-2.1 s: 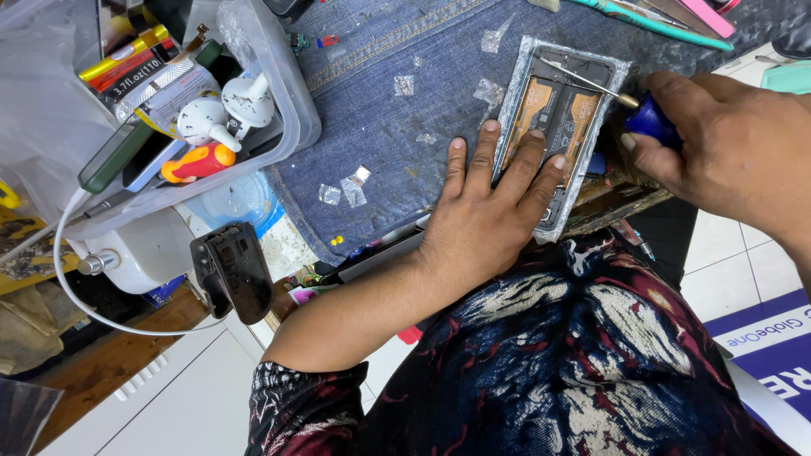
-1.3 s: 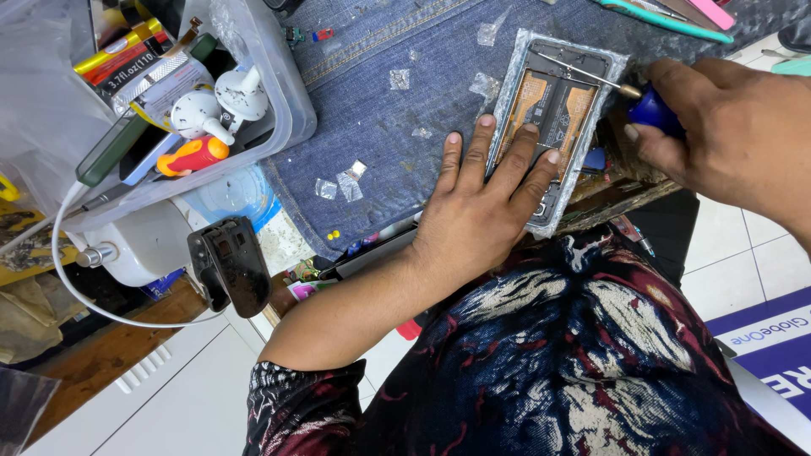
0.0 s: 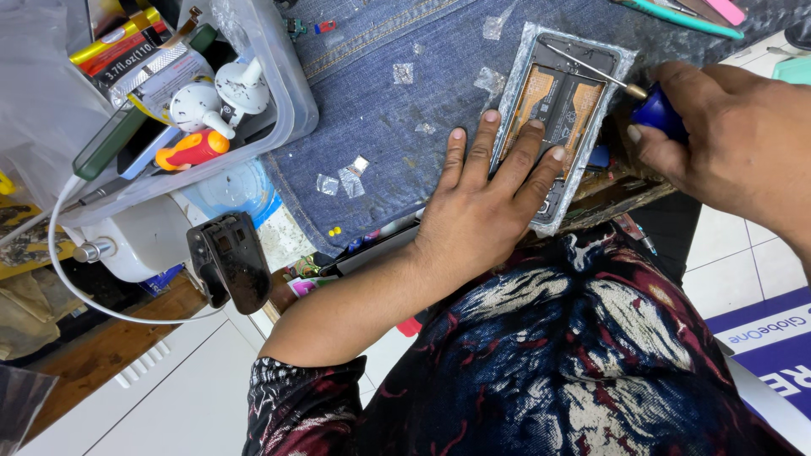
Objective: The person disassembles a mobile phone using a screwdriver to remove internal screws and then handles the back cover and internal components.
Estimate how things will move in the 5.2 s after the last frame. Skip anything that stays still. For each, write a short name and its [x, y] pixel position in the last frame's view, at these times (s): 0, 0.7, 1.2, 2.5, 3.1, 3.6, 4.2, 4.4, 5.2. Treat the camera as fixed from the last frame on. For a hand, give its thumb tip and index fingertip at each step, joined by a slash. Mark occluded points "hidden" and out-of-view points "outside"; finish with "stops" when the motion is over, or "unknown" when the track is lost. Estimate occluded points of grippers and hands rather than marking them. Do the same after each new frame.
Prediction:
blue-handled screwdriver: [655, 108] [652, 117] [649, 118] [657, 127] [655, 133] [662, 123] [668, 115] [664, 119] [674, 90]
right hand: [638, 131]/[661, 64] [639, 140]/[660, 78] [635, 140]/[657, 79] [642, 156]/[660, 88] [642, 161]/[661, 93] [651, 154]/[671, 82] [647, 148]/[672, 76] [647, 149]/[665, 78] [650, 120]/[674, 57]

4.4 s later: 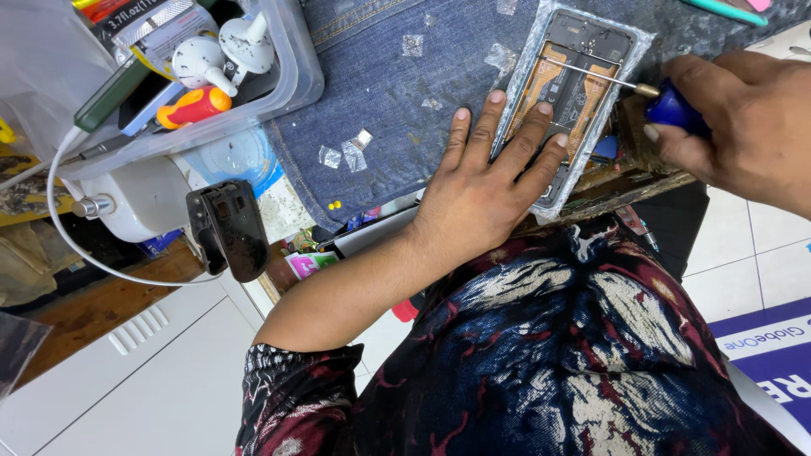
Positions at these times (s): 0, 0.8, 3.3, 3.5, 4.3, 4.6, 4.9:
blue-handled screwdriver: [670, 105] [681, 75] hidden hidden outside [653, 23] [660, 25]
opened phone on bubble wrap: [568, 106] [566, 98] [423, 154] [423, 154] [533, 14] stops
left hand: [529, 184]/[560, 135] [518, 187]/[560, 135] [158, 304]/[117, 311] [181, 305]/[172, 300] [521, 138]/[469, 54] [508, 135]/[457, 59] [511, 135]/[457, 58]
right hand: [652, 136]/[673, 63] [656, 106]/[682, 41] unknown

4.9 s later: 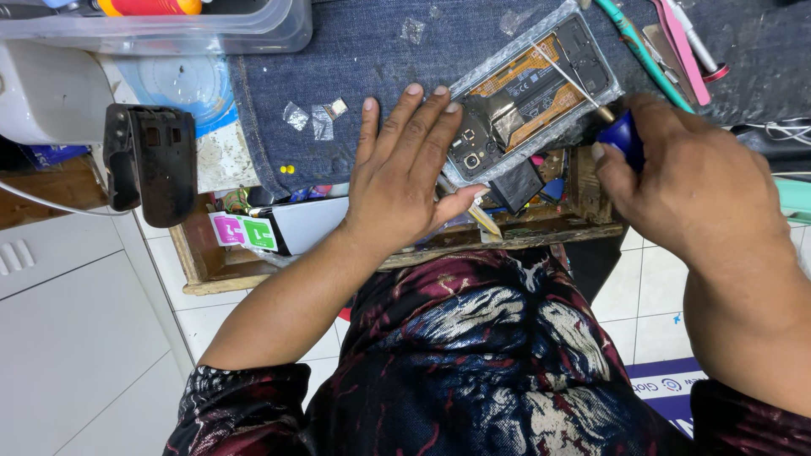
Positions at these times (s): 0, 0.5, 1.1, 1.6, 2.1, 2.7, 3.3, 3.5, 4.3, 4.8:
blue-handled screwdriver: [620, 134] [607, 139] [600, 146] [607, 140] [610, 145] [600, 152] [589, 157] [586, 159] [584, 161] [580, 162]
right hand: [602, 149]/[638, 98] [585, 156]/[625, 109] [580, 164]/[624, 108] [587, 157]/[624, 108] [585, 163]/[625, 113] [583, 168]/[621, 116] [570, 178]/[608, 125] [570, 178]/[606, 127] [568, 181]/[602, 129] [565, 182]/[598, 131]

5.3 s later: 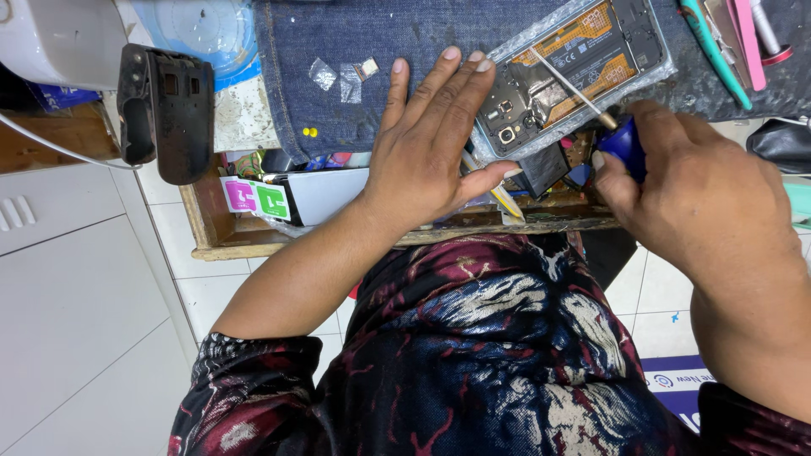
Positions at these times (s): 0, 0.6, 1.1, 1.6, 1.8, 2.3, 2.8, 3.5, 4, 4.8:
blue-handled screwdriver: [622, 141] [621, 141] [615, 143] [607, 145] [605, 146] [601, 148] [596, 150] [600, 149] [592, 152] [587, 154]
right hand: [600, 159]/[642, 107] [598, 164]/[640, 109] [595, 163]/[638, 109] [587, 166]/[629, 112] [586, 166]/[627, 114] [578, 168]/[625, 114] [576, 172]/[618, 116] [577, 171]/[622, 116] [573, 175]/[615, 117] [570, 179]/[609, 119]

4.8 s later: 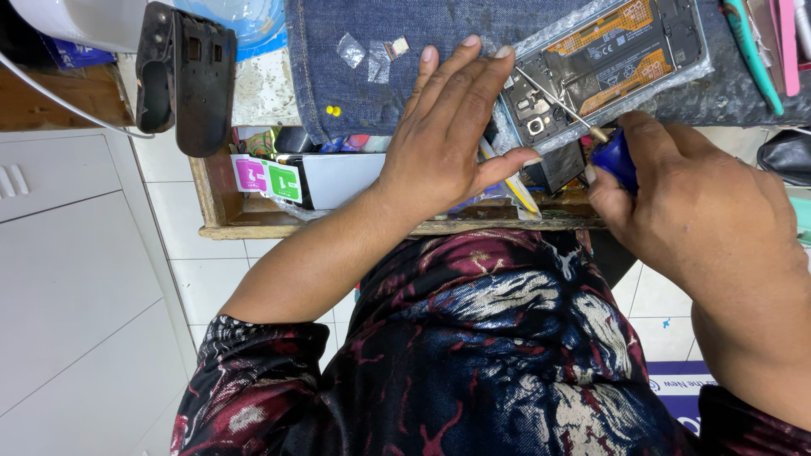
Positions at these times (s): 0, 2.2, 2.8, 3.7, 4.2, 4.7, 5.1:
blue-handled screwdriver: [613, 155] hidden [611, 157] [609, 168] [611, 174] stops
left hand: [532, 163]/[501, 58] [554, 169]/[537, 110] [537, 160]/[507, 58] [530, 159]/[496, 55] stops
right hand: [593, 179]/[638, 120] [349, 136]/[353, 68] [595, 179]/[631, 120] [589, 191]/[624, 135] [592, 197]/[630, 136] stops

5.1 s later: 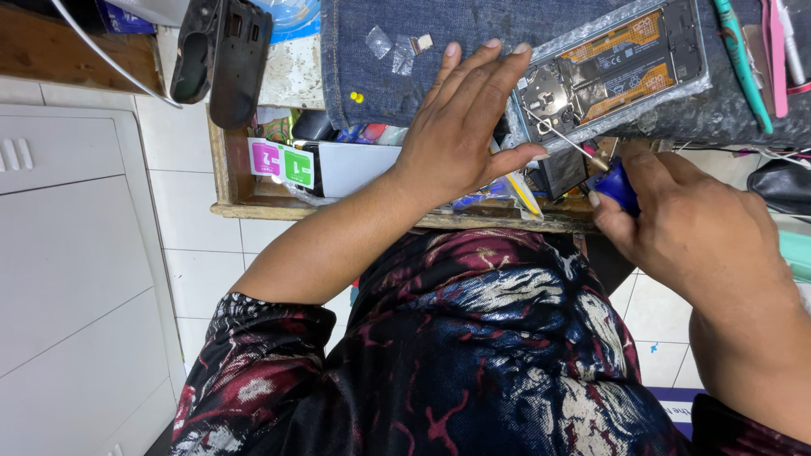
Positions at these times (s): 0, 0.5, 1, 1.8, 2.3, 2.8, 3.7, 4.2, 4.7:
blue-handled screwdriver: [616, 181] [608, 168] [610, 160] [623, 157] [628, 158] [626, 153] [616, 159] [608, 174] [584, 181]
opened phone on bubble wrap: [610, 72] [607, 75] [608, 74] [613, 70] [611, 72] [614, 72] [615, 69] [586, 69] [586, 69]
left hand: [542, 160]/[519, 58] [541, 162]/[518, 60] [543, 163]/[519, 58] [545, 161]/[521, 54] [546, 162]/[521, 55] [547, 160]/[523, 52] [549, 158]/[523, 48] [496, 117]/[509, 84] [419, 212]/[424, 191]
right hand: [595, 202]/[633, 145] [588, 191]/[627, 135] [587, 179]/[628, 126] [602, 176]/[645, 127] [604, 173]/[649, 125] [603, 170]/[645, 122] [595, 179]/[637, 122] [585, 192]/[618, 134] [572, 203]/[561, 147]

